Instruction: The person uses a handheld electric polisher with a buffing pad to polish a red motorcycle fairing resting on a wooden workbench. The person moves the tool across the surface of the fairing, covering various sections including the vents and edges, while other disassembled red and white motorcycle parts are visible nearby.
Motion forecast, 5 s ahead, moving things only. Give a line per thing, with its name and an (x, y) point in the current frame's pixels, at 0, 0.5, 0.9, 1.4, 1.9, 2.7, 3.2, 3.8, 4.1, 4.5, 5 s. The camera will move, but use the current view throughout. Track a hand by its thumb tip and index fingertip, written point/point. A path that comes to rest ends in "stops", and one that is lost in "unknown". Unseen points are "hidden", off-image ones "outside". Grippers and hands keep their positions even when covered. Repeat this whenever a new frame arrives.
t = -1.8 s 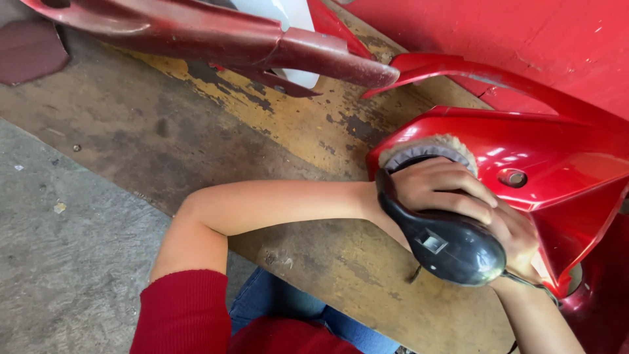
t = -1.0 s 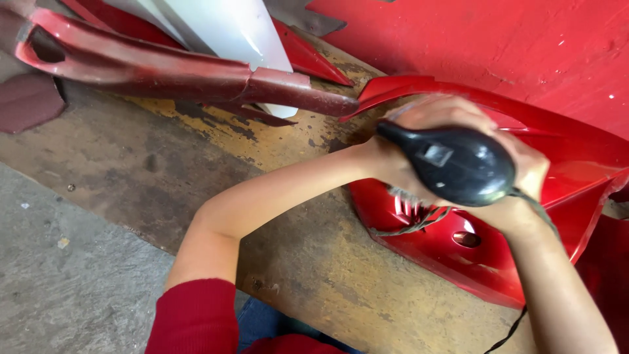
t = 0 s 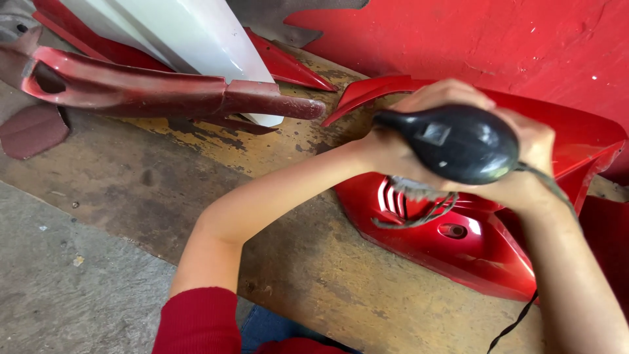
black electric polisher with buffing pad: (449, 145) (478, 159) (463, 189) (434, 211) (428, 234) (465, 263) (512, 293) (539, 323) (561, 339) (563, 346) (556, 311)
left hand: (465, 180)/(483, 105) (491, 201)/(518, 127) (480, 224)/(503, 167) (457, 235)/(473, 200) (454, 255)/(474, 235) (497, 295)/(536, 291) (545, 350)/(620, 345) outside outside outside outside
right hand: (435, 167)/(461, 120) (462, 179)/(494, 143) (476, 188)/(482, 170) (446, 203)/(450, 192) (444, 227)/(451, 217) (502, 264)/(499, 255) (558, 305)/(544, 275) (534, 337)/(542, 320) (537, 332)/(568, 324) (562, 343)/(595, 349) (562, 322)/(582, 312)

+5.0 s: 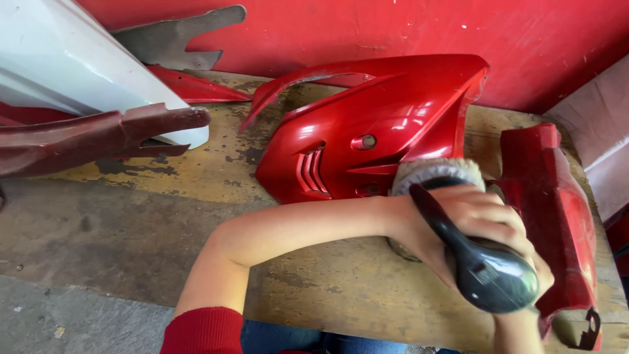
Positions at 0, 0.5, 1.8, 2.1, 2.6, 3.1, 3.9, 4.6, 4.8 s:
black electric polisher with buffing pad: (467, 241) (419, 159) (403, 60) (376, 76) (355, 83) (302, 103) (284, 86) (374, 121) (375, 99)
left hand: (464, 294)/(527, 259) (429, 197)/(454, 135) (407, 100)/(413, 42) (376, 112)/(393, 41) (365, 119)/(374, 36) (313, 137)/(304, 66) (300, 117)/(290, 53) (380, 152)/(390, 90) (386, 146)/(401, 85)
right hand: (486, 250)/(498, 236) (432, 168)/(445, 146) (394, 91)/(411, 53) (384, 105)/(401, 71) (355, 102)/(371, 71) (312, 124)/(323, 86) (293, 113)/(300, 85) (364, 146)/(366, 106) (367, 119)/(360, 84)

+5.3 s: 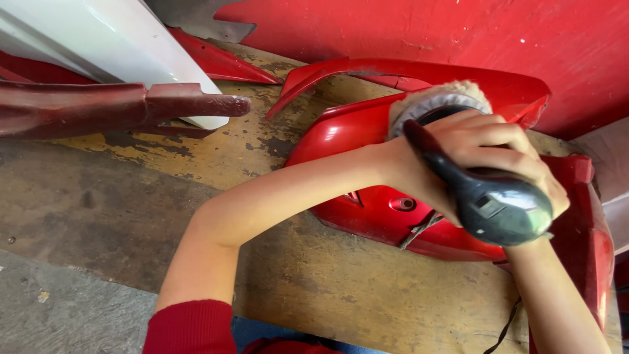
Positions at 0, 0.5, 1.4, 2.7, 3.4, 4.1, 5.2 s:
black electric polisher with buffing pad: (475, 175) (445, 192) (356, 165) (296, 192) (321, 213) (397, 250) (497, 242)
left hand: (488, 235)/(538, 186) (461, 243)/(505, 199) (368, 208)/(381, 152) (307, 207)/(300, 174) (336, 241)/(343, 224) (410, 282)/(436, 265) (492, 288)/(556, 265)
right hand: (495, 171)/(493, 161) (476, 169)/(472, 170) (368, 169)/(370, 152) (308, 196)/(306, 172) (350, 203)/(349, 196) (427, 242)/(422, 242) (505, 221)/(507, 232)

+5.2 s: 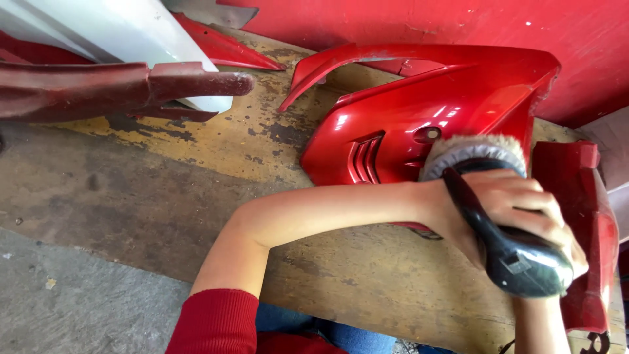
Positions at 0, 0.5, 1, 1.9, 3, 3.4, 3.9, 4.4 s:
black electric polisher with buffing pad: (496, 226) (539, 188) (566, 157) (554, 71) (621, 64) outside outside (613, 80)
left hand: (491, 270)/(555, 244) (538, 235)/(606, 193) (562, 199)/outside (555, 115)/(559, 72) outside outside outside (623, 126)/outside
right hand: (505, 207)/(507, 218) (526, 189)/(528, 166) (541, 167)/(548, 135) (531, 116)/(573, 61) (568, 106)/outside (609, 98)/outside (613, 91)/outside (576, 108)/(616, 83)

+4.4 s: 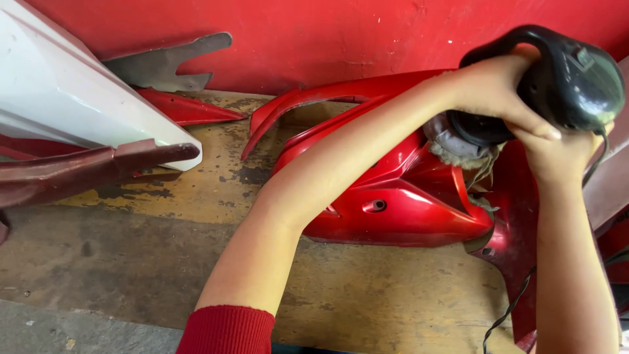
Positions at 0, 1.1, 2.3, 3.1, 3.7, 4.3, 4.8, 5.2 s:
black electric polisher with buffing pad: (536, 90) (404, 95) (309, 117) (282, 159) (244, 188) (267, 222) (306, 227) (336, 221)
left hand: (545, 138)/(567, 85) (410, 144)/(427, 93) (319, 160)/(328, 111) (293, 194)/(285, 136) (271, 218)/(243, 175) (294, 241)/(280, 213) (314, 267)/(313, 227) (342, 272)/(351, 231)
right hand: (510, 119)/(545, 91) (391, 121)/(422, 88) (292, 145)/(312, 105) (271, 185)/(285, 147) (268, 190)/(260, 167) (295, 213)/(289, 197) (338, 217)/(338, 200) (360, 206)/(368, 196)

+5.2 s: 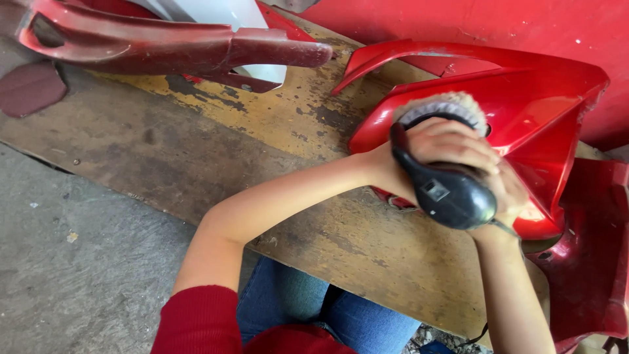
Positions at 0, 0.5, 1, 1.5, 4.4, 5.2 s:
black electric polisher with buffing pad: (444, 172) (478, 189) (536, 190) (569, 189) hidden outside
glossy red vented motorcycle fairing: (496, 128) (496, 128) (496, 128) (496, 128) (471, 145) (491, 151)
left hand: (450, 216)/(490, 173) (483, 239)/(537, 202) (535, 235)/(601, 203) (557, 234)/(628, 204) (409, 134)/(388, 147) outside
right hand: (459, 168)/(476, 159) (506, 193)/(506, 177) (535, 180)/(550, 168) (546, 188)/(568, 172) unknown

